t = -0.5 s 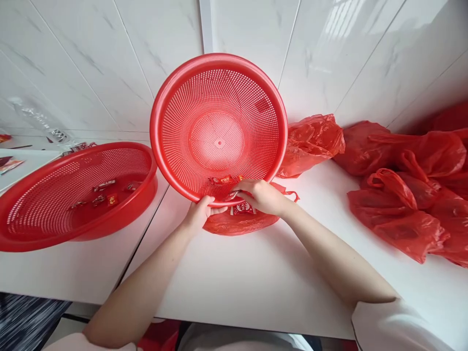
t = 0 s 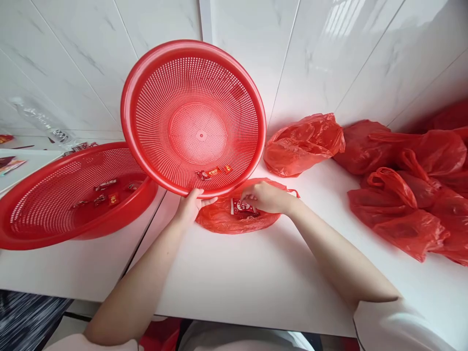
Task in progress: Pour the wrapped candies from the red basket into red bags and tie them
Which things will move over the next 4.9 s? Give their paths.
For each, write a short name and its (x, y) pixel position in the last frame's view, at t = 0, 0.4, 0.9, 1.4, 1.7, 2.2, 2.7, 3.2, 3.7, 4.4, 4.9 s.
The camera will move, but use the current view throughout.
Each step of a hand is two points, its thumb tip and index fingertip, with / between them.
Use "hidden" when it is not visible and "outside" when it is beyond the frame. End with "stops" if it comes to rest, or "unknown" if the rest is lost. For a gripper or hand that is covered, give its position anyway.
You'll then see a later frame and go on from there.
small red perforated basket: (195, 122) (224, 126) (219, 130) (211, 125) (196, 116) (226, 126) (217, 132) (190, 119) (186, 123) (238, 123) (205, 118)
red and gold wrapped candy: (226, 169) (226, 169) (234, 195) (232, 206) (236, 211) hidden hidden hidden hidden hidden hidden
red and gold wrapped candy: (214, 173) (214, 173) (214, 173) (214, 173) (214, 173) (214, 173) (233, 192) (228, 210) (230, 213) (224, 210) (219, 207)
dark red wrapped candy: (203, 175) (203, 175) (203, 175) (203, 175) (203, 175) (203, 175) (203, 175) (203, 175) (203, 175) (203, 175) (231, 196)
left hand: (205, 190)/(203, 190) (217, 197)/(219, 190) (214, 195)/(216, 190) (210, 193)/(212, 190) (206, 189)/(205, 182) (218, 198)/(222, 187) (215, 195)/(218, 192) (201, 188)/(200, 184) (199, 187)/(197, 189) (220, 200)/(224, 191) (206, 191)/(211, 188)
right hand: (247, 200)/(243, 205) (240, 189)/(238, 174) (238, 203)/(232, 196) (237, 211)/(239, 214) (237, 212)/(241, 219) (232, 200)/(228, 179) (238, 195)/(231, 193) (236, 211)/(230, 204) (234, 211)/(231, 207) (229, 201)/(224, 178) (233, 198)/(226, 194)

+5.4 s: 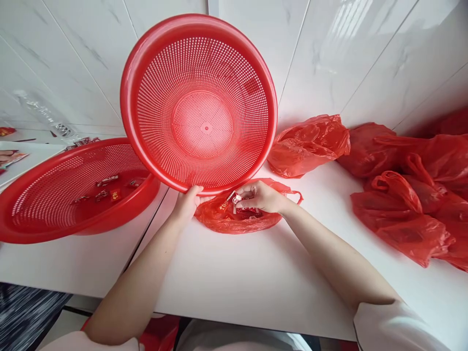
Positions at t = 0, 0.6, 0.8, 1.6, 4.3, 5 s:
small red perforated basket: (200, 107) (202, 108) (204, 109) (213, 121) (215, 146) (215, 146)
red plastic bag: (238, 213) (238, 213) (238, 213) (238, 213) (241, 208) (259, 187)
dark red wrapped candy: (235, 197) (238, 207) (240, 210) hidden hidden hidden
left hand: (204, 186)/(203, 182) (205, 187)/(203, 183) (206, 187)/(204, 185) (201, 189)/(212, 185) (182, 202)/(174, 208) (154, 117)/(168, 122)
right hand: (237, 207)/(234, 203) (238, 211)/(237, 215) (238, 207)/(232, 205) (253, 176)/(258, 159) (215, 216)/(210, 205) (371, 110)/(362, 111)

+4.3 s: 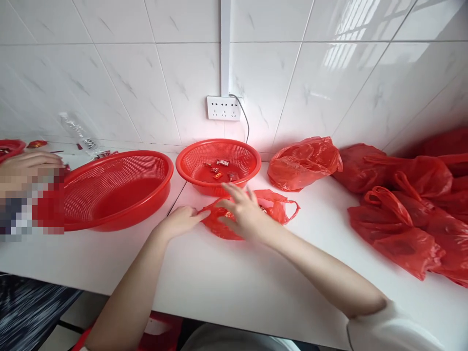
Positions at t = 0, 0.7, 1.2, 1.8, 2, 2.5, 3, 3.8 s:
red plastic bag: (245, 214) (260, 190) (258, 205) (250, 202) (258, 199) (258, 207) (279, 189) (273, 210)
left hand: (193, 206)/(186, 212) (188, 139)/(196, 143) (273, 152)/(270, 168) (259, 170)/(263, 171) (247, 186)/(260, 183) (248, 167)/(253, 169) (223, 171)/(220, 172) (227, 174)/(224, 173)
right hand: (222, 219)/(218, 210) (339, 137)/(335, 137) (284, 145)/(269, 132) (288, 196)/(287, 194) (276, 184)/(270, 181) (273, 157)/(272, 156) (353, 120)/(317, 140) (265, 211)/(255, 192)

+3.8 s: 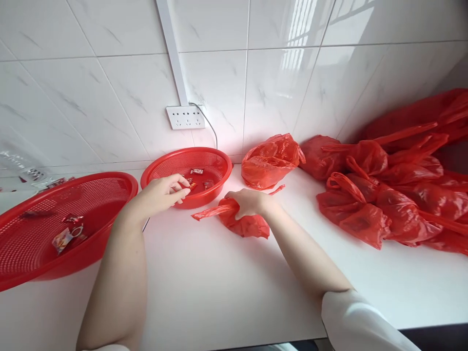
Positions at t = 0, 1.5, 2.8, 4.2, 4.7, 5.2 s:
red plastic bag: (245, 217) (312, 188) stops
red plastic bag: hidden (265, 158) (210, 185) (223, 220) (217, 229) (220, 245)
left hand: (191, 191)/(189, 189) (208, 203)/(208, 201) (187, 172)/(181, 186) (220, 222)/(212, 233) (191, 237)/(201, 242) unknown
right hand: (238, 220)/(228, 201) (266, 166)/(270, 156) (246, 166)/(243, 170) (233, 217)/(233, 225) (249, 230)/(250, 232) (245, 240)/(238, 244)

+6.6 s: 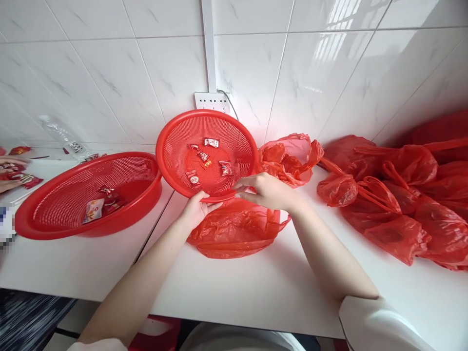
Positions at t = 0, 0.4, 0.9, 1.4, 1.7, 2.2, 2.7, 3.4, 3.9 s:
small red perforated basket: (207, 156) (216, 146) (228, 140) (217, 145) (213, 144) (217, 143) (224, 147) (221, 144) (219, 143)
red candy packet with white lettering: (211, 142) (211, 142) (226, 166) (240, 188) (238, 195) (228, 231) stops
red and white candy packet: hidden hidden hidden hidden hidden (226, 187) (232, 196) (232, 195) (248, 221)
left hand: (211, 195)/(212, 193) (218, 204)/(219, 205) (222, 208)/(227, 198) (216, 204)/(220, 198) (214, 202)/(220, 199) (217, 205)/(220, 198) (218, 206)/(222, 203) stops
right hand: (241, 195)/(233, 193) (245, 190)/(241, 190) (235, 206)/(227, 189) (239, 187)/(234, 187) (238, 201)/(237, 193) (236, 198)/(237, 201) (233, 194)/(228, 191) (232, 197)/(233, 187) (247, 219)/(244, 219)

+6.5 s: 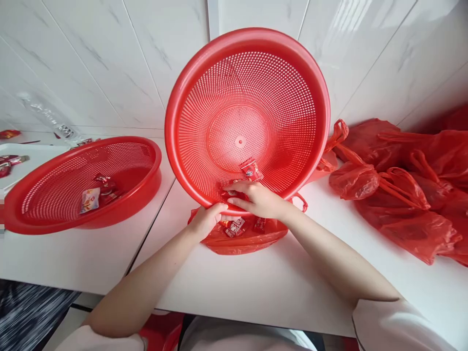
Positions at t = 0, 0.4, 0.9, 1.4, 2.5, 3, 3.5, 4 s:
small red perforated basket: (246, 124) (225, 125) (222, 124) (216, 122) (223, 114) (225, 116) (239, 125) (223, 121)
red candy with round logo: (230, 189) (239, 187) (245, 179) (252, 218) stops
small dark red wrapped candy: hidden (230, 179) (230, 179) (230, 179) (240, 188) (257, 238) hidden hidden
red square candy packet: (252, 171) (252, 171) (252, 171) (252, 171) (252, 171) (252, 171) (239, 195) (242, 180)
left hand: (229, 204)/(234, 193) (222, 196)/(228, 188) (220, 193)/(224, 186) (217, 192)/(223, 189) (220, 196)/(223, 196) (222, 197)/(224, 197) (228, 202)/(233, 197) (220, 195)/(222, 193)
right hand: (232, 201)/(221, 190) (238, 186)/(232, 182) (243, 179)/(243, 179) (254, 217)/(251, 219) (243, 196)/(239, 189) (252, 193)/(244, 193) (240, 211)/(230, 192) (247, 186)/(239, 178)

